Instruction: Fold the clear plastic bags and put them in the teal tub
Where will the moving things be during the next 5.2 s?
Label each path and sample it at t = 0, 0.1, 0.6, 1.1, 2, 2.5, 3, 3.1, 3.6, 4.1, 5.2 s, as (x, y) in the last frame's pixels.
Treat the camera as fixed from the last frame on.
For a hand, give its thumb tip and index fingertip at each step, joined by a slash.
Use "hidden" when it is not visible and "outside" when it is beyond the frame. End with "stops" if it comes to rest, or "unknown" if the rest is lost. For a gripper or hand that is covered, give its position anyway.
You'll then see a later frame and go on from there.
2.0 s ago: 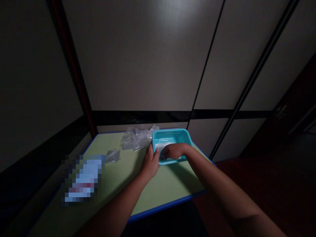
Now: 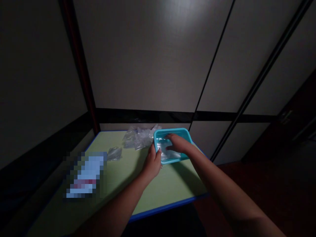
teal plastic tub: (173, 145) (174, 145) (173, 145) (175, 145) (174, 145) (174, 145) (174, 145) (174, 145) (174, 146) (174, 144) (184, 142)
left hand: (160, 150)/(156, 141) (160, 149)/(156, 141) (159, 149)/(156, 141) (158, 148)/(155, 141) (158, 148)/(156, 142) (158, 149)/(156, 142) (159, 149)/(158, 144) (159, 149)/(158, 144) (159, 149)/(158, 144) (159, 148)/(158, 143) (159, 147)/(161, 151)
right hand: (167, 149)/(164, 139) (165, 150)/(162, 140) (162, 148)/(159, 142) (184, 135)/(185, 129) (181, 156)/(177, 156) (173, 156)/(170, 158) (174, 157)/(164, 160) (174, 156)/(164, 161) (173, 158)/(168, 162) (171, 158)/(165, 149) (183, 148)/(184, 145)

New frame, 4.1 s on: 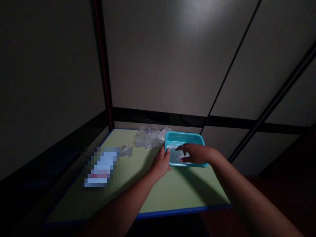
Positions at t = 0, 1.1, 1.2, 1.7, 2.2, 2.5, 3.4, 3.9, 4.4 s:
teal plastic tub: (185, 148) (196, 147) (196, 145) (190, 136) stops
heap of clear plastic bags: (150, 138) (150, 138) (150, 138) (150, 138) (150, 138) (150, 138) (148, 139) (145, 142) (138, 142)
left hand: (169, 150)/(167, 145) (169, 148)/(170, 153) (165, 147)/(163, 149) (142, 148)/(133, 148) (138, 148)/(136, 152) (140, 146)/(134, 148) (163, 160)/(158, 156) (166, 164)/(162, 159) (167, 167)/(163, 156)
right hand: (181, 162)/(175, 151) (194, 152)/(195, 150) (192, 150)/(193, 147) (184, 138)/(184, 136) (159, 147)/(156, 142) (159, 151)/(157, 146) (151, 137)/(156, 132) (155, 134)/(153, 132) (157, 145)/(154, 139)

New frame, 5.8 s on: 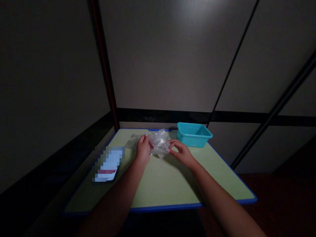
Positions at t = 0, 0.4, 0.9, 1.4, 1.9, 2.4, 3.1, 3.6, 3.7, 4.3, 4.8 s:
clear plastic glove: (159, 145) (157, 147) (157, 149) (164, 158) (171, 151) (166, 152) (164, 147) (164, 164) (165, 165) (173, 153) (171, 148)
left hand: (149, 132)/(149, 139) (145, 131)/(146, 137) (145, 130)/(145, 135) (169, 144)/(165, 138) (161, 138)/(162, 142) (158, 136)/(158, 139) (154, 135)/(155, 137) (166, 146)/(166, 151) (166, 146)/(165, 152) (165, 149)/(162, 150) (156, 135)/(154, 143)
right hand: (167, 151)/(169, 152) (156, 166)/(158, 167) (163, 153)/(163, 151) (168, 146)/(170, 152) (181, 136)/(181, 144) (179, 137)/(179, 144) (179, 138)/(178, 142) (170, 147)/(172, 147) (169, 147)/(173, 153) (183, 136)/(182, 143) (185, 136)/(184, 142)

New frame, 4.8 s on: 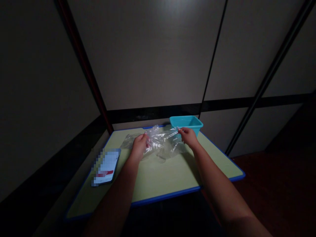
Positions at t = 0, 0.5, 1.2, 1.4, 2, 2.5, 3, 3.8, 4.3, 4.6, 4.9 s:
clear plastic glove: (165, 142) (165, 145) (166, 147) (165, 145) (168, 145) (167, 147) (166, 148) (173, 156) (164, 160) stops
left hand: (149, 132)/(148, 139) (150, 132)/(152, 136) (155, 138)/(155, 139) (158, 139)/(157, 141) (155, 140)/(153, 141) (148, 136)/(149, 139) (148, 136)/(147, 141) (169, 154)/(171, 153) (155, 145)/(154, 142) (154, 144)/(153, 147) (154, 144)/(153, 143)
right hand: (178, 128)/(178, 135) (177, 127)/(176, 133) (172, 133)/(175, 135) (175, 129)/(176, 135) (179, 127)/(179, 134) (174, 131)/(176, 137) (173, 132)/(175, 139) (178, 142)/(177, 145) (175, 151)/(172, 153) stops

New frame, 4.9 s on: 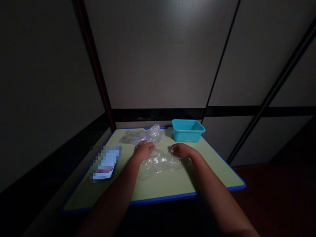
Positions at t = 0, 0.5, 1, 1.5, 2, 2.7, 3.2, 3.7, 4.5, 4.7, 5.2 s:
left hand: (154, 145)/(153, 144) (166, 154)/(162, 159) (164, 156)/(165, 154) (166, 161)/(167, 152) (158, 152)/(156, 147) (171, 161)/(171, 153) (164, 156)/(161, 147) (157, 151)/(154, 143) (162, 156)/(162, 148) (162, 156)/(162, 147) unknown
right hand: (174, 153)/(173, 155) (175, 146)/(174, 147) (176, 145)/(176, 147) (169, 144)/(170, 146) (166, 151)/(169, 153) (172, 151)/(169, 151) (169, 152)/(168, 152) (170, 154)/(168, 155) (167, 163)/(170, 165) (168, 168)/(170, 168) (167, 155)/(168, 154)

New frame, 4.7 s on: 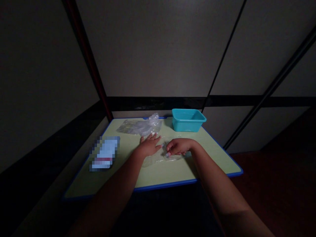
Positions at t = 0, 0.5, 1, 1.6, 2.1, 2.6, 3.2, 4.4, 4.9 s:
right hand: (168, 157)/(170, 156) (167, 144)/(168, 144) (170, 162)/(170, 159) (165, 156)/(167, 160) (178, 174)/(174, 157) (163, 194)/(159, 170) (186, 171)/(183, 156) (182, 182)/(178, 176) (180, 184)/(176, 173)

